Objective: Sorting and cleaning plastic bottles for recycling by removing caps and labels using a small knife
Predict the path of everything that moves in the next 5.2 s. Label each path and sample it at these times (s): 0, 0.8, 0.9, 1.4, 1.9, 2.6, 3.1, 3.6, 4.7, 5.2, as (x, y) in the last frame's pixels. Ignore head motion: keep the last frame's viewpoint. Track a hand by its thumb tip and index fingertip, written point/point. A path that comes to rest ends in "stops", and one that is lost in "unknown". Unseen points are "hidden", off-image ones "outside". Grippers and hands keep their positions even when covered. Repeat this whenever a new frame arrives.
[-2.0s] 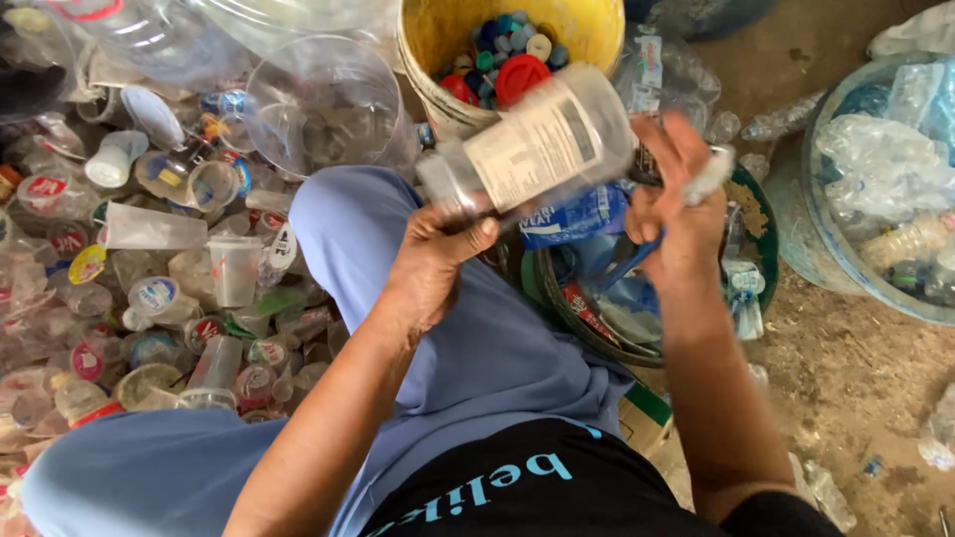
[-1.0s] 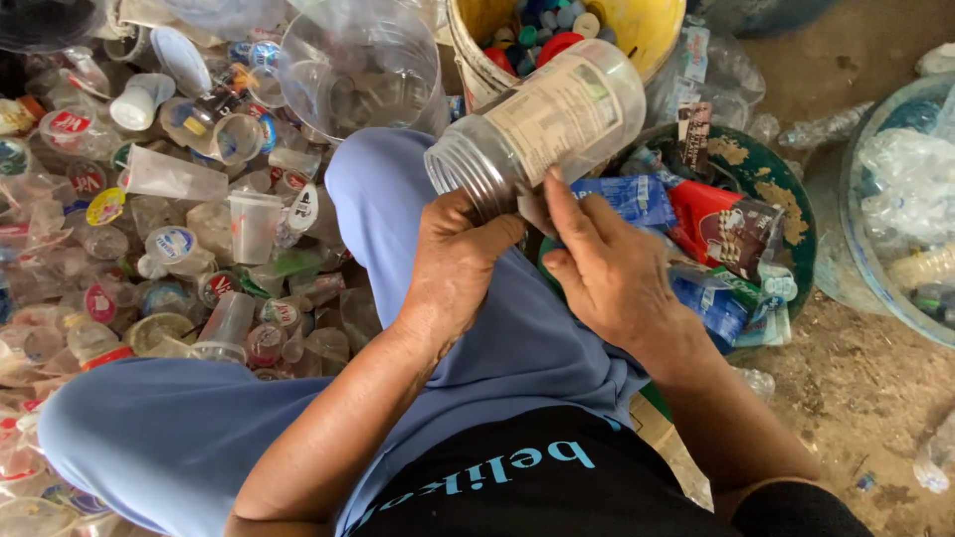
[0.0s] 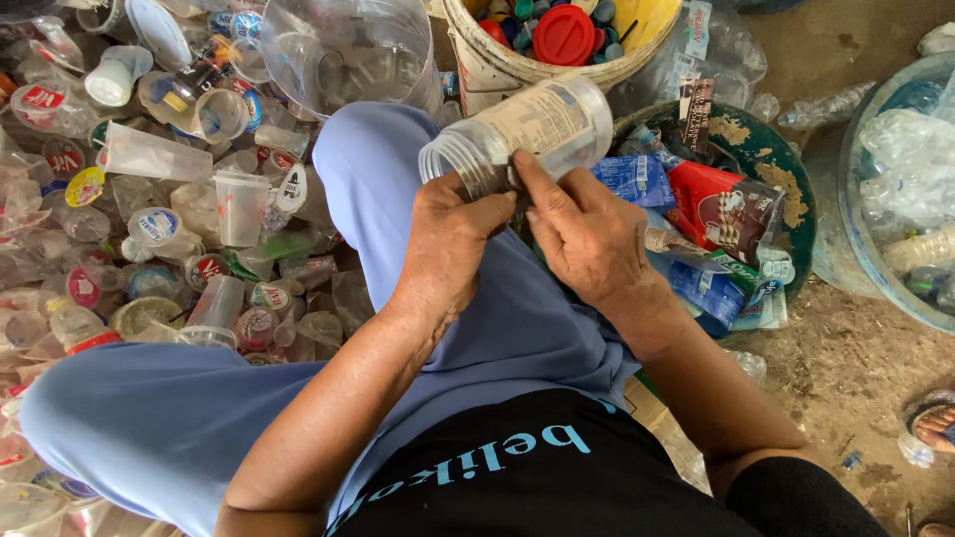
blue-handled utility knife: (518, 182) (580, 181) (573, 168) (612, 58) (615, 74) (583, 117) (593, 113) (653, 86) (681, 194) hidden
clear wide-mouth plastic jar: (518, 137) (506, 137) (509, 139) (498, 114) (514, 76) (468, 80) (473, 99) (508, 107) hidden hidden
beige jar label: (534, 119) (528, 112) (534, 110) (557, 98) (556, 86) (552, 65) (549, 76) (574, 141) hidden hidden
left hand: (517, 199)/(519, 180) (526, 207)/(522, 197) (530, 192)/(517, 195) (512, 161)/(495, 158) (569, 152)/(462, 47) (524, 108)/(422, 45) (508, 131)/(439, 75) (539, 174)/(465, 82) (414, 132)/(415, 145) (473, 156)/(462, 148)
right hand: (532, 204)/(514, 150) (526, 162)/(547, 150) (537, 145)/(552, 144) (570, 75)/(578, 74) (563, 83)/(570, 82) (545, 107)/(553, 86) (563, 95)/(572, 84) (591, 75)/(604, 70) (659, 178)/(665, 175) unknown

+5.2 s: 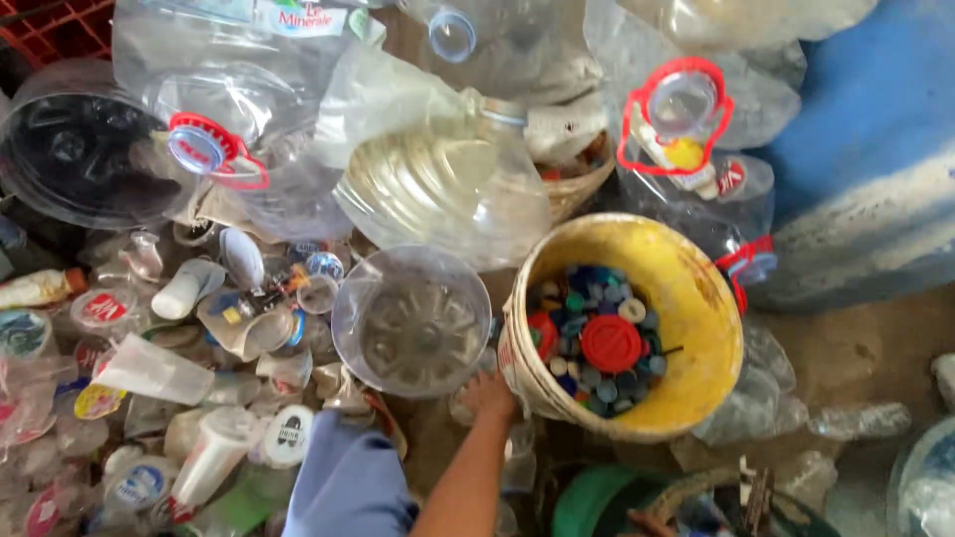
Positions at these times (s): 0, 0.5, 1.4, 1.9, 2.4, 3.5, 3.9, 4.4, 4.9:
blue-handled utility knife: hidden hidden (497, 406) (507, 435) (518, 467) (566, 479) (607, 489) (593, 428) (573, 477)
tall clear plastic jar: (516, 452) (516, 452) (516, 452) (441, 431) (467, 424) (706, 394) (625, 372) (450, 387) (448, 396)
cream and brown jar label: hidden hidden (453, 435) (461, 428) (471, 420) (684, 494) (623, 416) (461, 401) (479, 436)
crumpled translucent plastic cup: hidden (466, 408) (405, 340) (399, 359) hidden hidden hidden hidden hidden
left hand: (505, 393)/(497, 380) (486, 429)/(459, 409) (414, 393)/(368, 344) (403, 367)/(373, 328) (406, 361)/(375, 340) outside/(456, 370) outside/(460, 349) (306, 441)/(410, 394) (317, 439)/(383, 395)

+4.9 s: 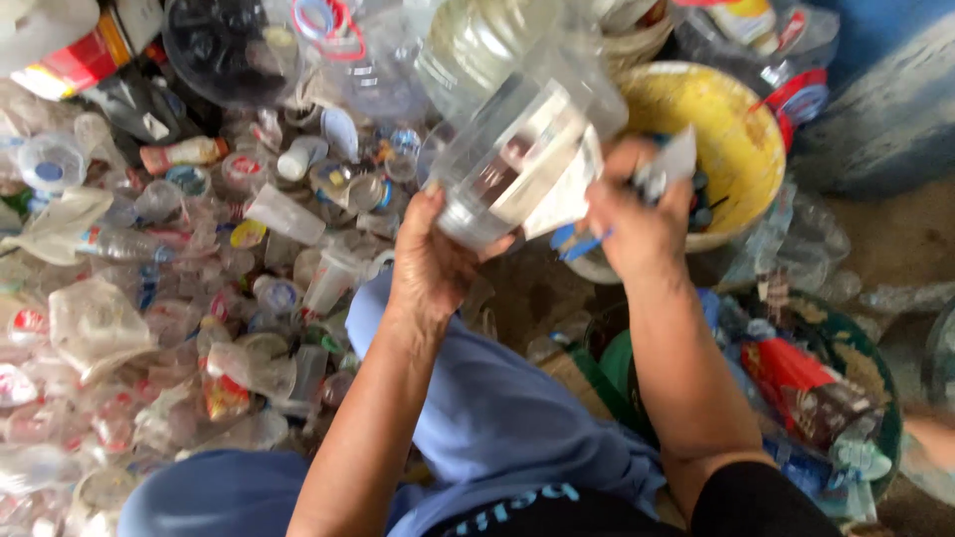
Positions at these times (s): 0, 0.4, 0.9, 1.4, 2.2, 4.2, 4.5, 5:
blue-handled utility knife: (619, 209) (586, 179) (578, 198) (587, 185) hidden hidden (26, 393) (142, 288)
tall clear plastic jar: (525, 146) (512, 153) (492, 166) (499, 175) (490, 213) hidden hidden hidden
cream and brown jar label: (549, 167) (532, 154) (512, 170) (520, 164) (626, 74) hidden hidden hidden
small Le Minerale bottle: (119, 245) (119, 245) (119, 245) (119, 245) (119, 245) (119, 245) (119, 245) (145, 193)
left hand: (428, 182)/(467, 181) (431, 176)/(486, 182) (444, 190)/(456, 192) (469, 203)/(448, 209) (507, 278)/(452, 248) outside outside (121, 308)/(76, 319)
right hand: (585, 180)/(599, 199) (535, 177)/(549, 197) (521, 195)/(560, 171) (542, 159)/(552, 168) (674, 38)/(685, 21) outside (33, 375)/(48, 362) (160, 240)/(168, 216)

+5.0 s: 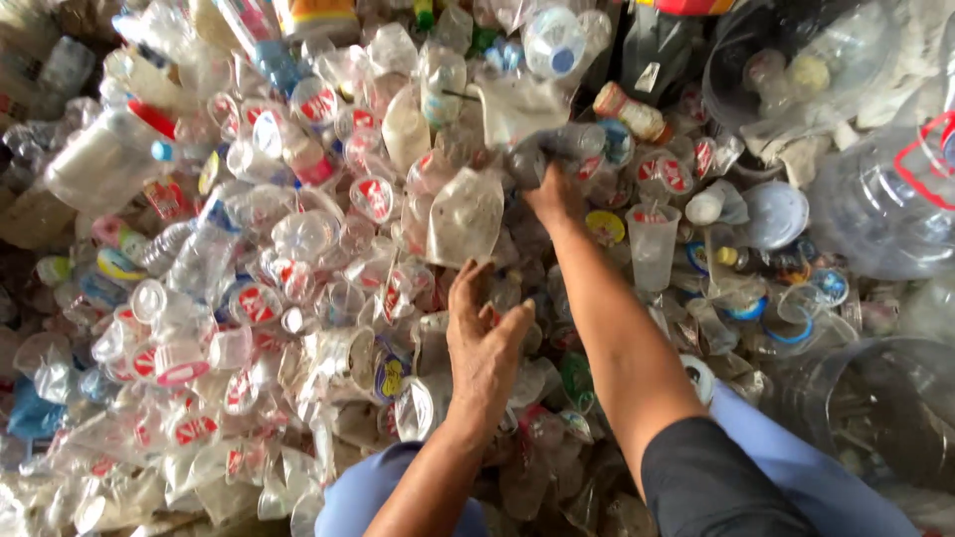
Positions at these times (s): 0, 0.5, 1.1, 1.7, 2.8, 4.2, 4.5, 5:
blue-handled utility knife: (541, 280) (694, 294) outside outside outside outside outside outside
small Le Minerale bottle: (555, 149) (625, 327) outside outside outside hidden outside hidden
left hand: (533, 303)/(485, 261) (625, 371)/(629, 276) (789, 451)/(878, 493) outside outside outside outside outside
right hand: (525, 188)/(546, 176) (649, 344)/(667, 306) outside outside outside outside outside outside

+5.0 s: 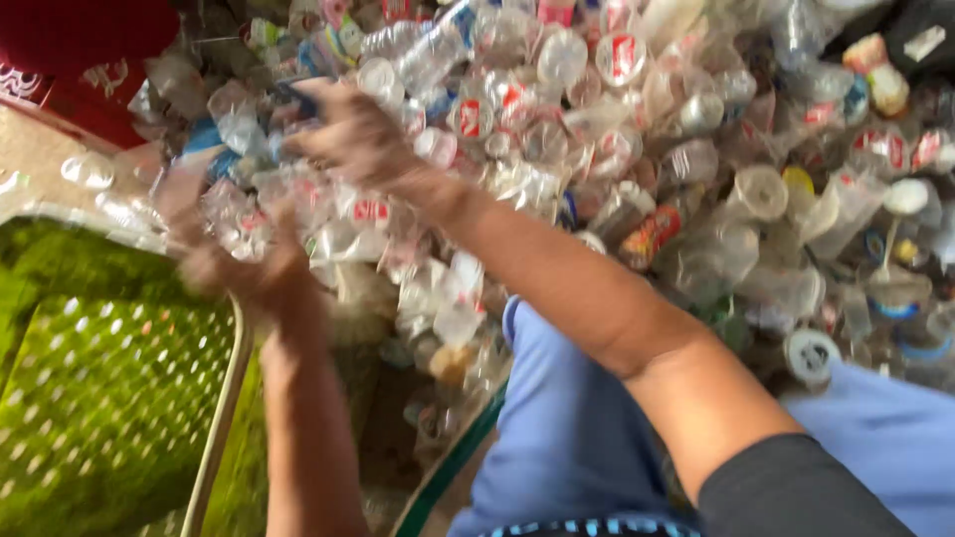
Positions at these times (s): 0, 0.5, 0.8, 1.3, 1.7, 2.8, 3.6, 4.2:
blue-handled utility knife: (298, 107) (507, 49) (600, 53) (761, 168) (697, 197) hidden (582, 129) outside
clear plastic cup tray: hidden (474, 87) (487, 106) (574, 170) (580, 210) hidden hidden hidden
tall Aqua water bottle: (436, 52) (436, 52) (436, 52) (436, 52) (436, 52) hidden (441, 82) (905, 331)
blue Aqua label: (460, 25) (460, 25) (460, 25) (460, 25) (460, 25) hidden (449, 81) (847, 314)
blue bottle cap: hidden (479, 29) (479, 29) (479, 29) hidden hidden (479, 28) outside
left hand: (283, 184)/(209, 156) (464, 82)/(466, 44) (456, 97)/(451, 86) (529, 153)/(522, 161) (552, 237)/(533, 204) (353, 182)/(331, 161) (428, 129)/(399, 97) (771, 348)/(807, 271)
right hand: (281, 148)/(276, 104) (527, 70)/(526, 65) (568, 57)/(570, 50) (704, 176)/(703, 165) (638, 200)/(646, 199) (90, 285)/(87, 216) (557, 120)/(562, 128) outside

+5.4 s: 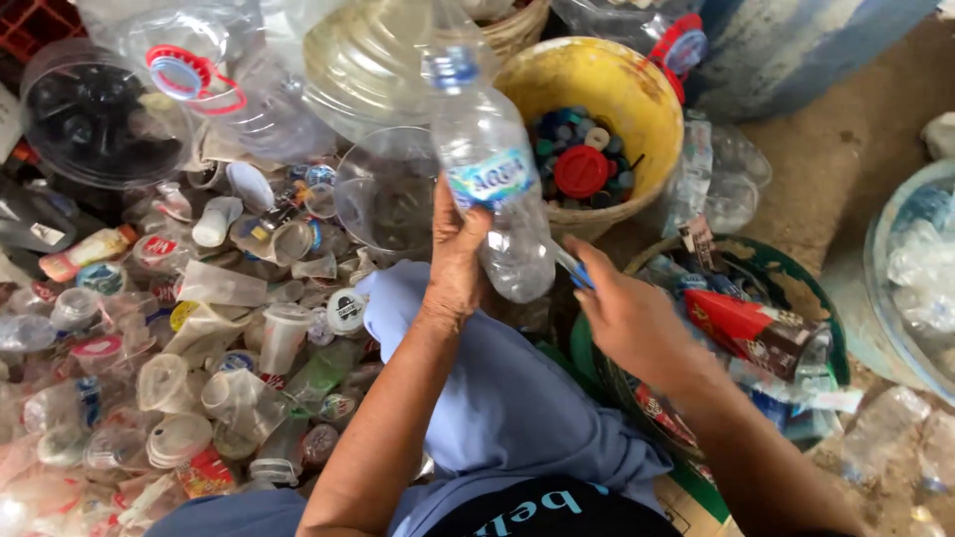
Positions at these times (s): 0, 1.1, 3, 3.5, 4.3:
blue-handled utility knife: (575, 268) (811, 250) (26, 397) (81, 318) (339, 325)
tall Aqua water bottle: (489, 179) (611, 284) hidden hidden hidden
blue Aqua label: (494, 179) (762, 237) hidden hidden hidden
small crushed bottle with blue label: outside outside outside (9, 379) (232, 346)
left hand: (470, 210)/(459, 168) (603, 333)/(595, 261) outside outside (202, 333)/(189, 297)
right hand: (581, 293)/(574, 241) (812, 266)/(830, 243) (46, 438)/(42, 390) (62, 341)/(70, 338) (345, 342)/(322, 291)

